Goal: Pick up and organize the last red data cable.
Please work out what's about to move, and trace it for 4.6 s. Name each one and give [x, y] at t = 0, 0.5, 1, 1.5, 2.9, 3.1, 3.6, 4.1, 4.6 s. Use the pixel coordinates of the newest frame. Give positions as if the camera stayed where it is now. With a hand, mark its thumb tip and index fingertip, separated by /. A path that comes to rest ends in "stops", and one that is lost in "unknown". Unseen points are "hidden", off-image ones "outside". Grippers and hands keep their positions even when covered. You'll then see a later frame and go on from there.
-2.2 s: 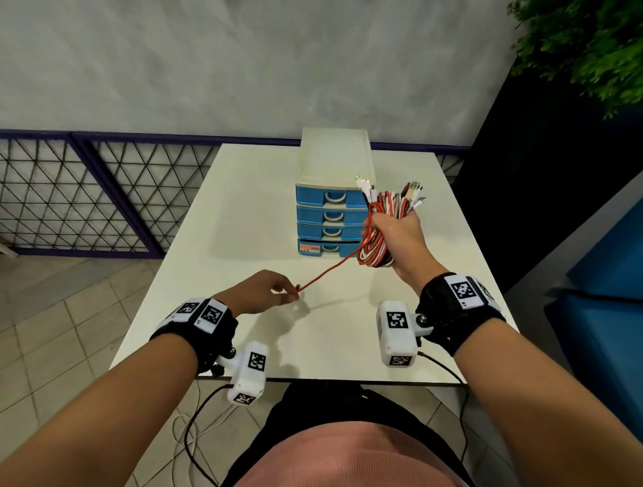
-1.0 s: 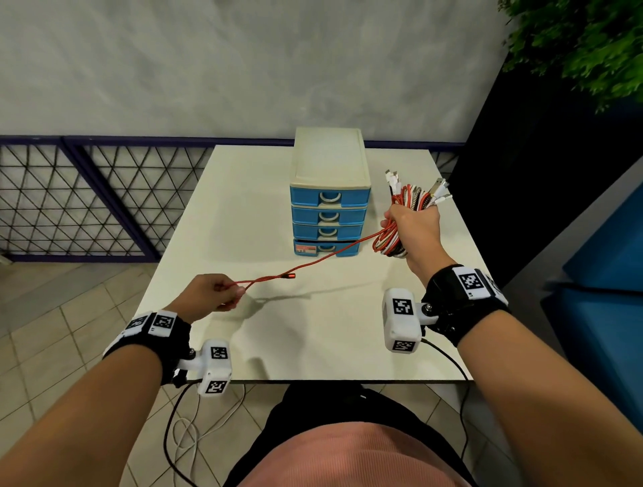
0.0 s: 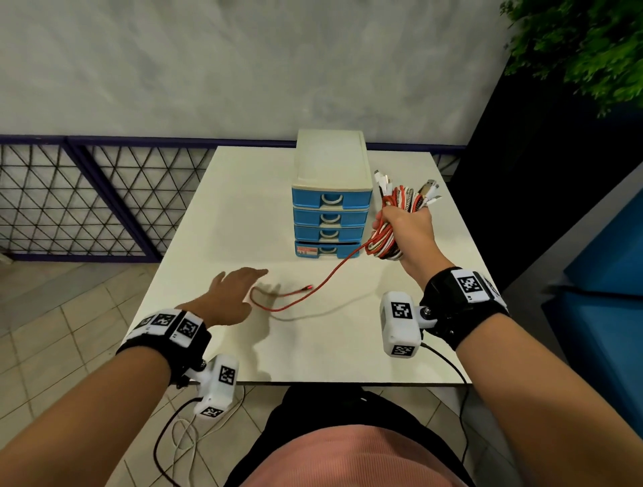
bundle of red, white and black data cables: [397, 219] [395, 212] [369, 246] [377, 246] [359, 259] [354, 267] [361, 258] [352, 263] [349, 299]
left hand: [243, 305]/[262, 273] [334, 273]/[322, 298] [326, 249]/[322, 261] [315, 244]/[312, 270] [340, 254]/[333, 269] [334, 253]/[327, 267] [336, 258]/[341, 255] [329, 252]/[331, 250] [331, 287]/[357, 253]
right hand: [381, 218]/[383, 211] [383, 210]/[381, 202] [354, 240]/[348, 233] [361, 247]/[359, 241] [336, 256]/[333, 249] [332, 263]/[329, 255] [338, 235]/[338, 237] [332, 270]/[324, 255] [332, 296]/[316, 298]

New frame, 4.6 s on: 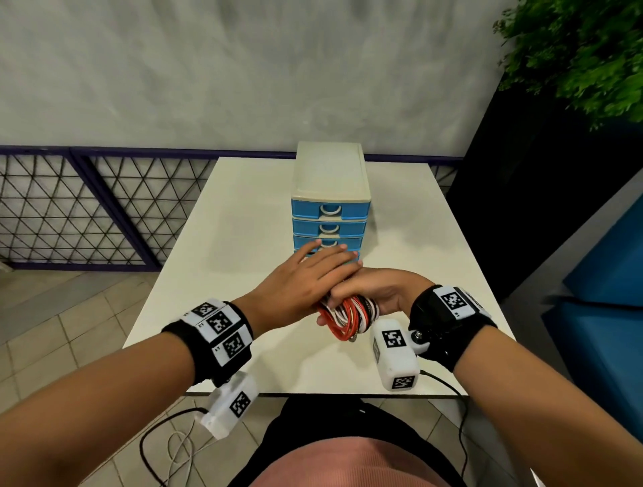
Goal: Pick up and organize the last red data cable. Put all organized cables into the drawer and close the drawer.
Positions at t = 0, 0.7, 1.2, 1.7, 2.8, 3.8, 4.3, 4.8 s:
bundle of red, white and black data cables: [348, 309] [338, 306] [321, 282] [323, 283] [320, 229] [352, 202] [327, 212] [324, 223]
blue plastic drawer: [331, 209] [331, 209] [331, 209] [331, 209] [331, 209] [333, 243] [323, 244] [330, 241]
left hand: [329, 297]/[355, 263] [325, 302]/[325, 285] [310, 297]/[319, 275] [314, 300]/[321, 282] [278, 214]/[306, 194] [311, 251]/[305, 204] [312, 223]/[320, 200] [312, 214]/[299, 205]
right hand: [330, 307]/[314, 309] [320, 293]/[326, 304] [332, 302]/[329, 263] [330, 299]/[324, 279] [340, 228]/[331, 216] [382, 217]/[380, 209] [349, 222]/[352, 221] [309, 239]/[346, 201]

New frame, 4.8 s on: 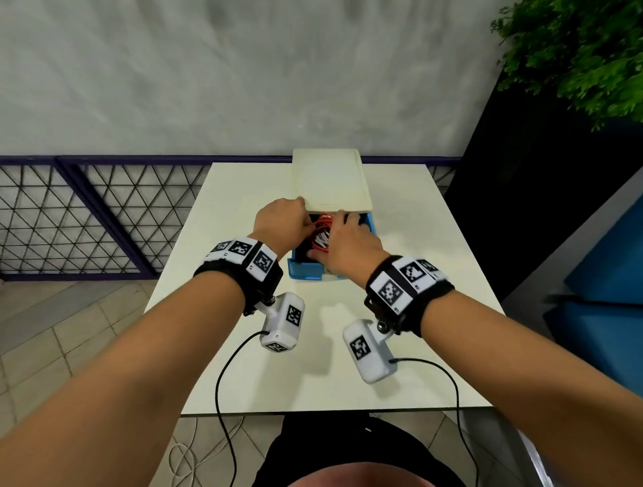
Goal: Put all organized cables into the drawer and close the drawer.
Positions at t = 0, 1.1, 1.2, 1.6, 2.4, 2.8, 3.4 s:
blue plastic drawer: [330, 253] [330, 253] [330, 253] [330, 253] [331, 256] [331, 244] [329, 221]
left hand: [311, 225]/[298, 215] [309, 231]/[303, 228] [308, 230]/[303, 228] [308, 230]/[306, 209] [311, 264]/[308, 213] [311, 245]/[306, 210] [311, 206]/[303, 205]
right hand: [309, 252]/[346, 211] [317, 250]/[324, 230] [319, 250]/[325, 229] [320, 245]/[323, 231] [323, 231]/[323, 235] [331, 217]/[327, 205] [343, 219]/[329, 208]

